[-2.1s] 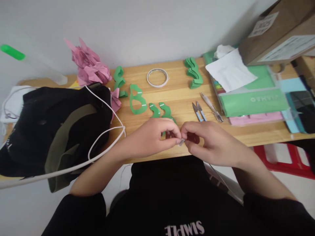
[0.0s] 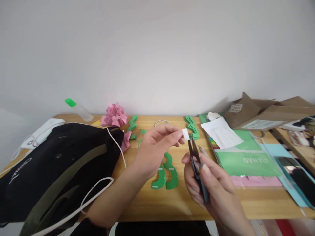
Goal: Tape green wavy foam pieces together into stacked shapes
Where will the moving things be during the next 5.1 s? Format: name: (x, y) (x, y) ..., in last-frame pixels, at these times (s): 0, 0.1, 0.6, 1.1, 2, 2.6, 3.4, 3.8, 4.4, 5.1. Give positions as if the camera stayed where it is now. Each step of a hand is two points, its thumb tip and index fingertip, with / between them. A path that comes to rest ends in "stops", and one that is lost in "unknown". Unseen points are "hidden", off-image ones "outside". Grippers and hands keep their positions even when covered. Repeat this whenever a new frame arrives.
blue-handled thread snips: (198, 169) (199, 168) (197, 166) (196, 165) (195, 163) (196, 163) (198, 159) (197, 160) (196, 161) (191, 168)
small white tape strip: (186, 134) (186, 135) (188, 137) (188, 137) (187, 137) (189, 139) (196, 141) (194, 142) (193, 142) (183, 153)
left hand: (186, 132)/(183, 135) (185, 132)/(181, 135) (188, 136)/(186, 140) (186, 135)/(186, 139) (187, 136)/(187, 140) (190, 138)/(187, 140) (197, 145)/(196, 147) (195, 143)/(193, 139) (194, 142)/(188, 147) (181, 151)/(183, 126)
right hand: (200, 162)/(183, 163) (201, 161)/(184, 164) (199, 157)/(184, 162) (198, 156)/(185, 164) (198, 156)/(186, 166) (198, 161)/(185, 163) (193, 171)/(190, 162) (191, 172)/(189, 163) (190, 169)/(190, 160) (189, 174)/(187, 163)

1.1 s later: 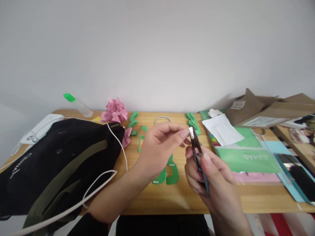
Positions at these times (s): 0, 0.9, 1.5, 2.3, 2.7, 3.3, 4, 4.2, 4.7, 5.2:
blue-handled thread snips: (199, 161) (198, 159) (199, 159) (202, 155) (200, 156) (199, 156) (193, 164) (195, 166) (191, 175) (201, 167)
small white tape strip: (191, 132) (191, 133) (192, 135) (200, 137) (197, 137) (195, 138) (184, 149) (187, 152) (186, 169) (179, 186)
small white tape strip: hidden hidden hidden hidden hidden hidden (185, 122) (191, 125) (180, 151) (171, 171)
left hand: (190, 131)/(189, 135) (190, 131)/(190, 135) (193, 133)/(190, 135) (201, 141)/(201, 142) (199, 138)/(196, 134) (198, 138)/(191, 142) (184, 146)/(185, 122) (185, 148)/(194, 126) (182, 166)/(183, 150) (171, 185)/(169, 172)
right hand: (202, 152)/(188, 160) (201, 152)/(188, 162) (201, 157)/(187, 159) (196, 166)/(193, 157) (193, 168)/(191, 159) (192, 165)/(192, 156) (191, 169)/(188, 159) (194, 172)/(191, 164) (190, 177)/(195, 179) (192, 182)/(190, 177)

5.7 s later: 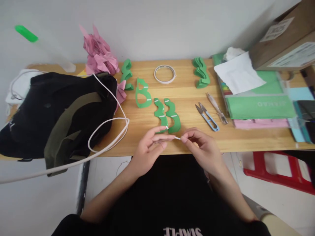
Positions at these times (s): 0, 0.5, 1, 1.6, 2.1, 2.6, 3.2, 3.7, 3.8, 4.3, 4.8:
small white tape strip: (178, 138) (178, 128) (178, 121) (178, 121) (177, 127) (170, 130) stops
small white tape strip: (167, 127) (167, 142) (168, 140) (172, 141) (173, 140) (173, 141) (172, 141) stops
left hand: (167, 143)/(167, 129) (164, 152)/(166, 142) (170, 154)/(168, 143) (173, 157)/(172, 143) (172, 156)/(173, 144) (172, 157)/(173, 144) (172, 156)/(173, 144) (173, 157)/(173, 142) (173, 157)/(174, 142) stops
right hand: (182, 137)/(183, 141) (191, 133)/(193, 124) (182, 139)/(179, 124) (180, 139)/(177, 124) (181, 128)/(183, 131) (172, 128)/(175, 134) (172, 129)/(174, 134) (174, 130)/(175, 135) (174, 130)/(175, 134) (173, 130)/(174, 134) (176, 129)/(183, 135)

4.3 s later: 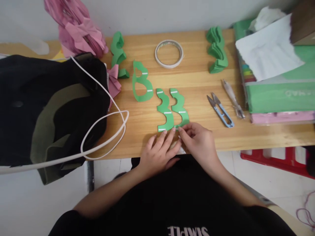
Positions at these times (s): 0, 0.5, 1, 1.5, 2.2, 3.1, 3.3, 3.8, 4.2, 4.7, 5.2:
green wavy cutout: (165, 111) (165, 111) (165, 111) (166, 111) (162, 113) (163, 112) (164, 112) (164, 109) (161, 102) stops
green wavy cutout: (180, 110) (180, 110) (180, 110) (183, 109) (178, 115) (177, 114) (177, 114) (178, 113) (178, 113) (176, 117) (176, 113)
small white tape strip: (180, 138) (179, 136) (170, 140) hidden hidden hidden hidden hidden hidden hidden hidden
left hand: (180, 156)/(180, 139) (180, 154)/(180, 138) (170, 153)/(172, 140) (179, 132)/(174, 110) (166, 129)/(154, 104) (172, 134)/(160, 106) (171, 131)/(155, 104) (177, 132)/(177, 107) (180, 137)/(186, 114) (181, 138)/(185, 116) (177, 134)/(181, 116)
right hand: (179, 128)/(181, 132) (182, 126)/(191, 133) (196, 121)/(193, 123) (186, 127)/(181, 123) (192, 122)/(185, 128) (191, 127)/(180, 124) (190, 127)/(178, 122) (188, 125)/(175, 120) (184, 106)/(177, 96) (177, 106)/(168, 96) (200, 103)/(190, 101)

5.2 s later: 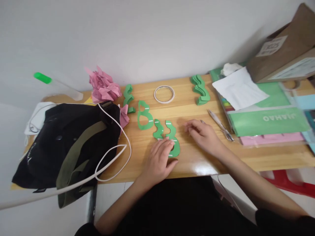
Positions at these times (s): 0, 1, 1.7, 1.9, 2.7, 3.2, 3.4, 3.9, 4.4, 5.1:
green wavy cutout: (158, 130) (158, 130) (158, 136) (157, 137) (153, 140) (163, 126) (166, 129) (171, 133) (179, 132) (195, 119)
green wavy cutout: (172, 139) (174, 142) (181, 144) (181, 140) (176, 143) (176, 147) stops
left hand: (175, 158)/(175, 142) (173, 153)/(172, 139) (167, 156)/(154, 135) (163, 152)/(154, 135) (147, 148)/(138, 134) (152, 138)/(136, 124) (157, 138)/(137, 122) (162, 140)/(144, 123) (174, 154)/(152, 127) (173, 138)/(163, 120)
right hand: (190, 130)/(183, 128) (184, 158)/(178, 151) (182, 150)/(181, 147) (184, 146)/(184, 145) (183, 142)/(183, 148) (176, 141)/(172, 144) (177, 148)/(173, 144) (182, 150)/(177, 147) (183, 138)/(184, 143) (202, 124)/(199, 123)

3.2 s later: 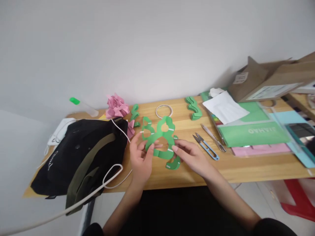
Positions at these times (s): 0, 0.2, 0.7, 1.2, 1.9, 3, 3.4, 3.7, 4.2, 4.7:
green wavy cutout: (163, 136) (165, 138) (168, 141) (175, 141) (188, 132) (288, 117) (274, 116) (259, 123) (257, 124) (257, 121)
left hand: (154, 145)/(142, 134) (158, 145)/(142, 133) (161, 147)/(147, 133) (171, 158)/(153, 136) (172, 147)/(163, 132) (168, 148)/(164, 137) (168, 149)/(164, 138) (167, 149)/(163, 139) (167, 150)/(163, 139) (169, 152)/(168, 142)
right hand: (172, 147)/(170, 151) (172, 151)/(170, 150) (175, 152)/(173, 153) (179, 145)/(180, 151) (194, 135)/(193, 135) (289, 126)/(292, 120) (282, 125)/(287, 119) (271, 125)/(270, 123) (273, 128)/(273, 127) (208, 130)/(207, 128)

